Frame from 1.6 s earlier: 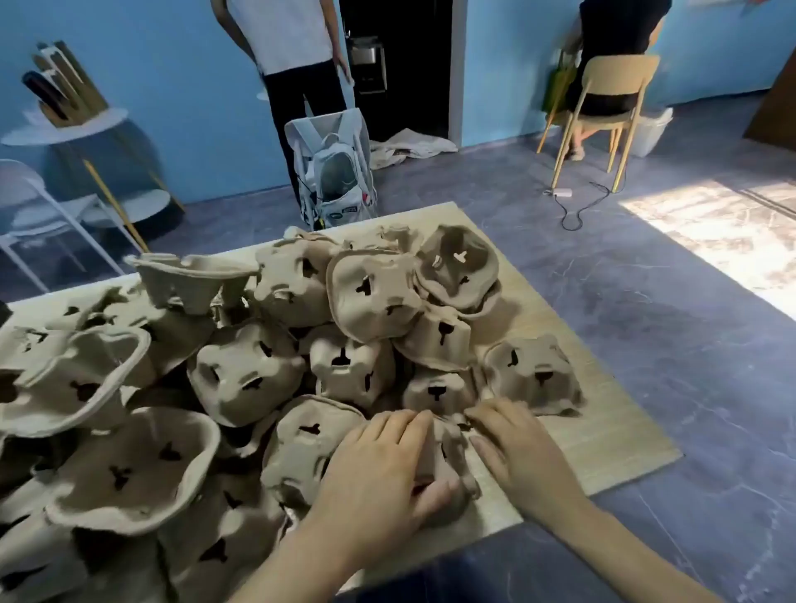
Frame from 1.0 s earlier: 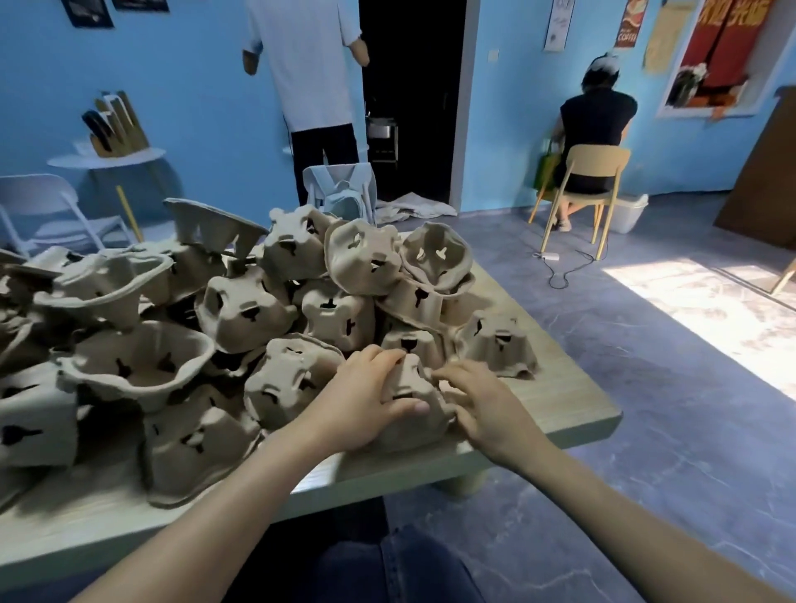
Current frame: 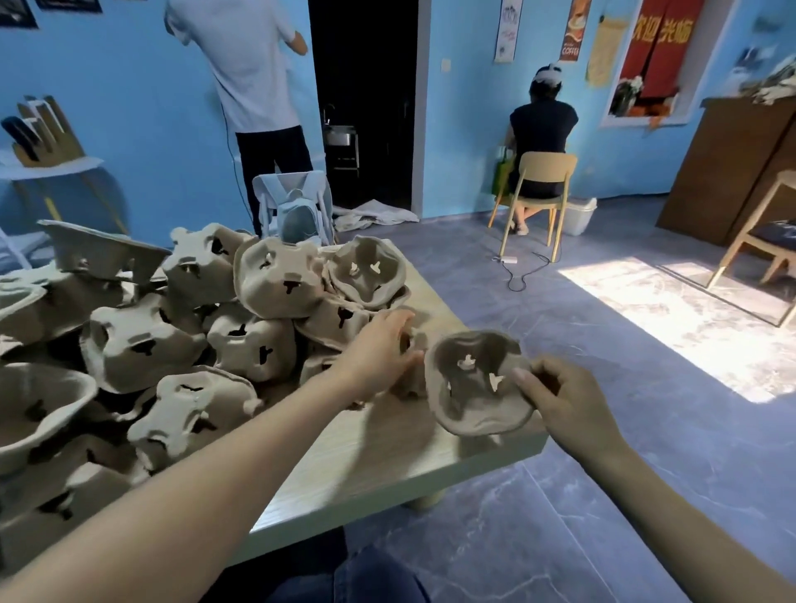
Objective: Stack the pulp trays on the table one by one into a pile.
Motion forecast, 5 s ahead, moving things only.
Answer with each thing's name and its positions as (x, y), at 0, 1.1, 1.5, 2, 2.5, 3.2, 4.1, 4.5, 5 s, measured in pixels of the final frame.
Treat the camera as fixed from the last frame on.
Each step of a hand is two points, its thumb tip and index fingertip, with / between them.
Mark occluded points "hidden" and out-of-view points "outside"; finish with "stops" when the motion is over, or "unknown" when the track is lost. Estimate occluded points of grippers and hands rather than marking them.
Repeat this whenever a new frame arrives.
pulp cup tray: (479, 383) (486, 393) (467, 382) (449, 381) (471, 401) (452, 404) (444, 399) (447, 397) (452, 396)
pulp cup tray: (410, 361) (451, 362) (423, 344) (406, 302) (444, 356) (450, 376) (441, 375) (445, 373) (451, 377)
pulp cup tray: (338, 321) (338, 321) (338, 321) (338, 321) (338, 321) (338, 321) (343, 325) (346, 324) (400, 314)
left hand: (423, 345)/(412, 309) (461, 399)/(440, 322) (424, 378)/(413, 313) (391, 268)/(378, 262) (460, 302)/(461, 306) (417, 341)/(438, 329) (314, 347)/(328, 337) (324, 303)/(327, 301) (370, 276)/(380, 264)
right hand: (513, 371)/(523, 397) (500, 371)/(505, 398) (499, 374)/(510, 401) (479, 362)/(487, 393) (482, 364)/(480, 392) (490, 364)/(493, 393) (473, 369)/(475, 393) (474, 365)/(479, 389) (478, 367)/(483, 391)

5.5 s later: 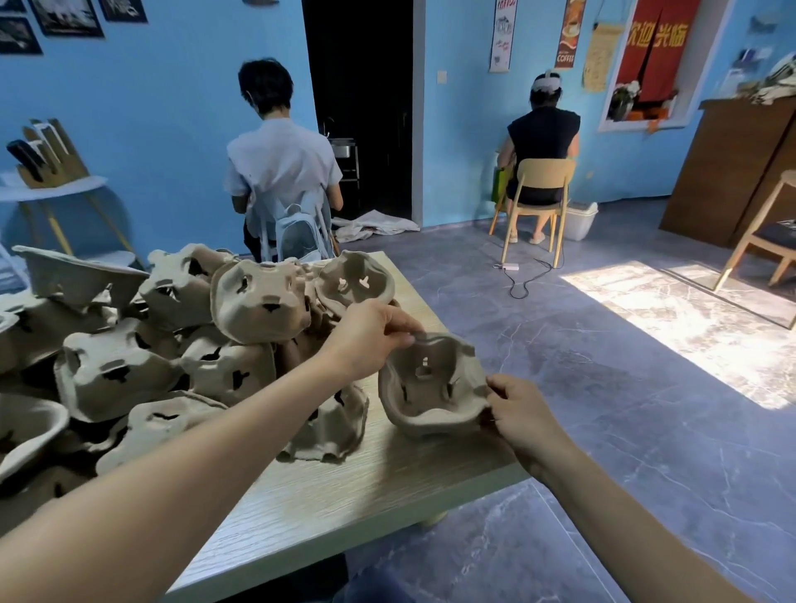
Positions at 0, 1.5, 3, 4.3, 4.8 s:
pulp cup tray: (438, 425) (442, 412) (449, 404) (436, 388) (433, 369)
pulp cup tray: (432, 383) (441, 383) (452, 387) hidden hidden
pulp cup tray: (326, 425) (339, 387) (400, 339) (429, 363) (430, 336)
left hand: (410, 336)/(423, 327) (370, 369)/(348, 352) (357, 311)/(360, 315) (371, 330)/(365, 319) (343, 290)/(327, 259)
right hand: (474, 388)/(463, 406) (483, 388)/(487, 405) (493, 387)/(498, 415) (473, 367)/(478, 389) (465, 346)/(466, 367)

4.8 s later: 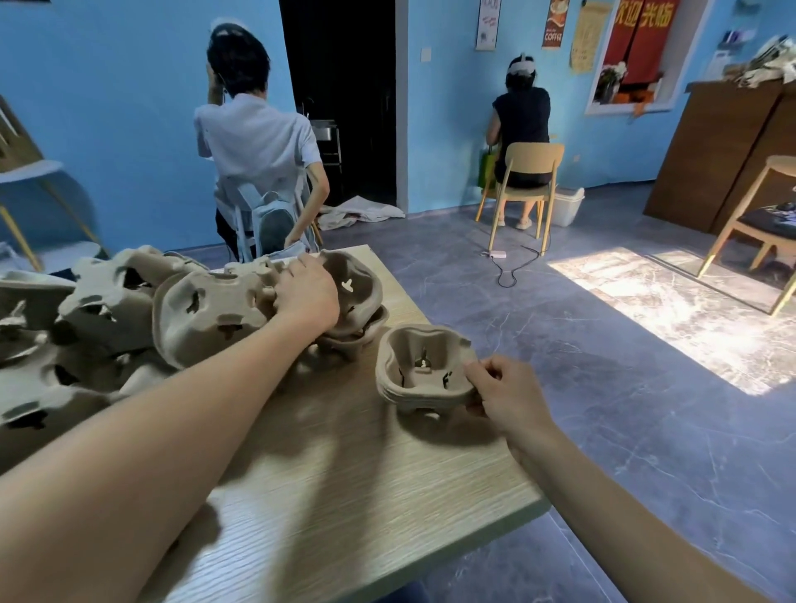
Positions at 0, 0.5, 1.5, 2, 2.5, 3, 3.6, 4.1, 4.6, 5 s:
pulp cup tray: (427, 388) (429, 383) (455, 422) (451, 422) (441, 425) (439, 435) (428, 430) (440, 430) (447, 431) (428, 426)
pulp cup tray: (425, 362) (429, 360) (455, 391) (450, 392) hidden hidden hidden hidden hidden hidden
pulp cup tray: (348, 291) (353, 277) (336, 447) (330, 376) (434, 369) (438, 404) (424, 408) (434, 410) (443, 409) (425, 408)
pulp cup tray: (214, 315) (214, 315) (214, 315) (214, 315) (214, 315) (214, 315) (322, 418) (313, 443) (311, 452) (319, 369)
left hand: (320, 295)/(302, 259) (307, 257)/(318, 238) (328, 408)/(301, 395) (327, 326)/(308, 305) (444, 320)/(460, 299) (400, 351)/(435, 333) (319, 372)/(310, 342) (279, 416)/(306, 385) (300, 430)/(269, 424) (325, 313)/(317, 310)
right hand: (462, 360)/(464, 385) (467, 366)/(474, 388) (500, 396)/(499, 419) (501, 397)/(506, 425) (489, 394)/(478, 411) (496, 389)/(486, 417) (472, 395)/(480, 422) (483, 400)/(493, 424) (492, 397)/(500, 429) (474, 398)/(489, 428)

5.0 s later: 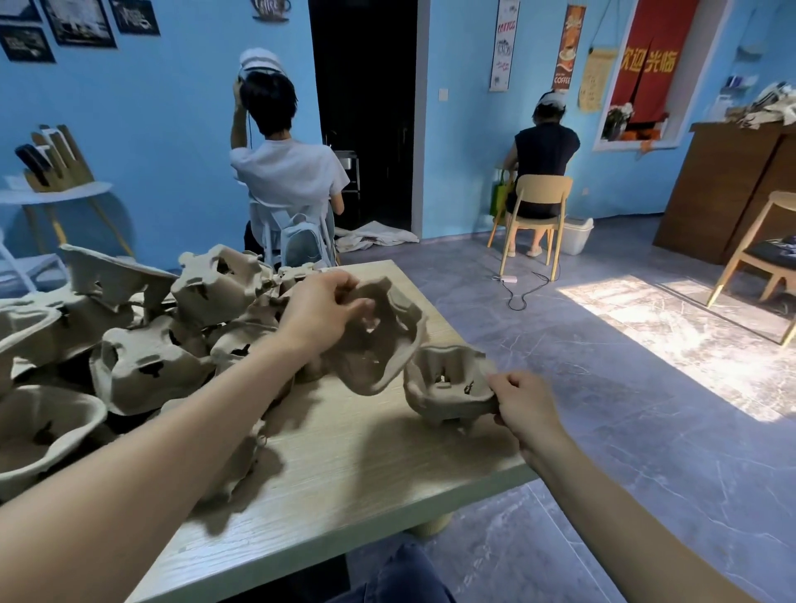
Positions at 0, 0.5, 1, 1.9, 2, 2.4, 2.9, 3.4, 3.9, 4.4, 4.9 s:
pulp cup tray: (450, 398) (447, 407) (445, 414) (462, 392) (466, 391) (465, 391) (466, 392) (416, 399) (417, 403) (419, 403) (420, 412)
pulp cup tray: (373, 336) (461, 350) (462, 363) (466, 331) (468, 333) (466, 343) (472, 348) hidden hidden hidden hidden
pulp cup tray: (379, 319) (379, 319) (379, 319) (399, 318) (405, 326) (398, 336) (383, 313) (404, 335) (415, 356) (421, 355) (418, 375)
left hand: (374, 299)/(369, 296) (439, 324)/(455, 307) (404, 347)/(442, 338) (402, 339)/(401, 346) (399, 345)/(406, 350) (371, 330)/(355, 326) (351, 314)/(358, 324) (371, 310)/(380, 305) (392, 316)/(398, 313) (403, 317)/(409, 314) (397, 338)/(405, 334)
right hand: (488, 378)/(501, 398) (488, 381)/(478, 397) (494, 373)/(479, 385) (494, 362)/(499, 373) (497, 362)/(502, 374) (499, 362)/(505, 378) (497, 364)/(506, 380) (448, 361)/(450, 387) (464, 372)/(452, 386) stops

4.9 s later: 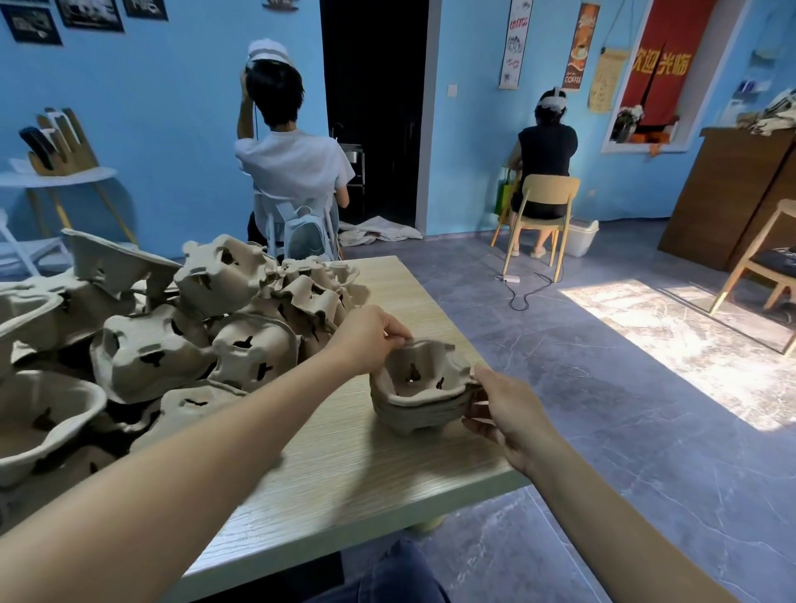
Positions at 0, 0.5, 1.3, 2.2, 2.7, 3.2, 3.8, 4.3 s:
pulp cup tray: (423, 410) (409, 403) (437, 387) (462, 393) (424, 392) (422, 404) (422, 409) (388, 385)
pulp cup tray: (423, 373) (407, 369) (436, 356) (463, 361) hidden hidden hidden hidden
pulp cup tray: (308, 303) (318, 311) (349, 301) (377, 367) (398, 319) (422, 348) (423, 374) (390, 353)
left hand: (402, 335)/(409, 331) (340, 319)/(346, 299) (345, 273)/(347, 266) (358, 355)/(357, 317) (373, 287)/(373, 270) (408, 311)/(419, 296) (405, 338)/(418, 331) (278, 282)/(270, 240)
right hand: (470, 367)/(460, 384) (442, 370)/(453, 381) (470, 364)/(474, 381) (497, 367)/(493, 385) (465, 368)/(465, 387) (469, 373)/(475, 388) (455, 362)/(454, 385) (413, 361)/(419, 377)

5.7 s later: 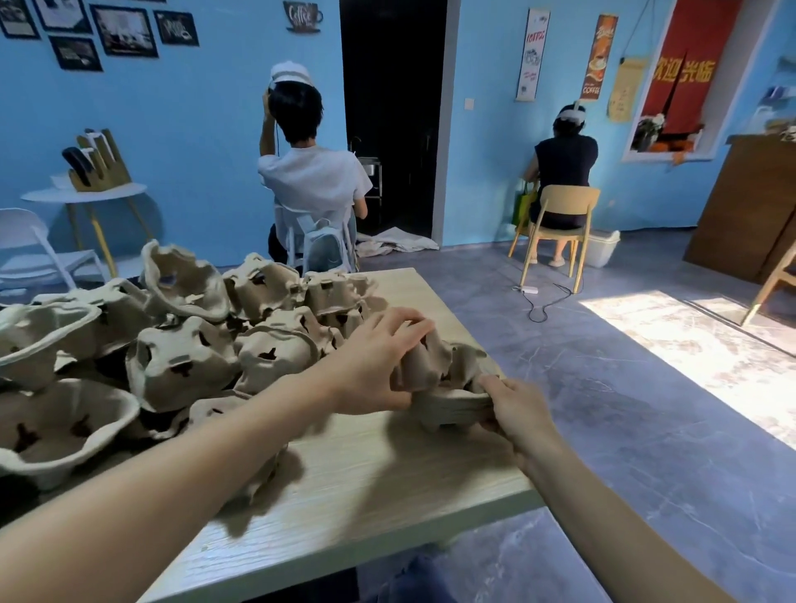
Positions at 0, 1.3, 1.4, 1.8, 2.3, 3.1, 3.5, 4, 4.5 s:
pulp cup tray: (450, 405) (451, 412) (450, 409) (442, 409) (424, 399) (468, 406) (460, 407) (456, 405) (427, 406)
pulp cup tray: (417, 356) (452, 365) (451, 367) (443, 371) (421, 364) (467, 372) (459, 373) (455, 371) hidden
pulp cup tray: (274, 357) (274, 357) (274, 357) (274, 357) (277, 369) (360, 401) (344, 403) (342, 373) (426, 353)
left hand: (418, 393)/(435, 315) (438, 328)/(445, 319) (433, 332)/(445, 321) (417, 338)/(423, 323) (316, 358)/(316, 329) (348, 375)/(355, 370) (301, 363)/(325, 371) (311, 341)/(318, 335) (393, 313)/(399, 308)
right hand: (477, 382)/(487, 396) (500, 382)/(482, 392) (503, 370)/(478, 388) (480, 374)/(480, 388) (460, 366)/(454, 392) (502, 379)/(495, 395) (499, 379)/(489, 398) (494, 381)/(487, 398) (464, 378)/(459, 398)

